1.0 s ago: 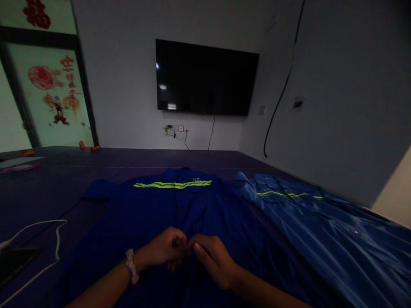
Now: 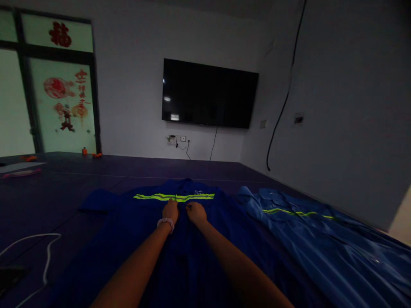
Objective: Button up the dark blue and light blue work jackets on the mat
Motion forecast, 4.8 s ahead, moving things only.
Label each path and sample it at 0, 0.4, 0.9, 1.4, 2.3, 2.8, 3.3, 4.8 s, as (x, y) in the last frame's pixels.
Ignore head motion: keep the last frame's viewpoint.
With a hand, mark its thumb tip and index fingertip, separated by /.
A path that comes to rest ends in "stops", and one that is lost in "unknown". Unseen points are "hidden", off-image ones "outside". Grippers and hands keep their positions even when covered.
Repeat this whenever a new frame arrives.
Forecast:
right hand: (189, 208)/(186, 207) (183, 199)/(181, 200) (180, 198)/(182, 202) (181, 201)/(180, 204) (185, 203)/(181, 201) (183, 200)/(182, 201) (181, 199)/(182, 204) (180, 197)/(180, 203)

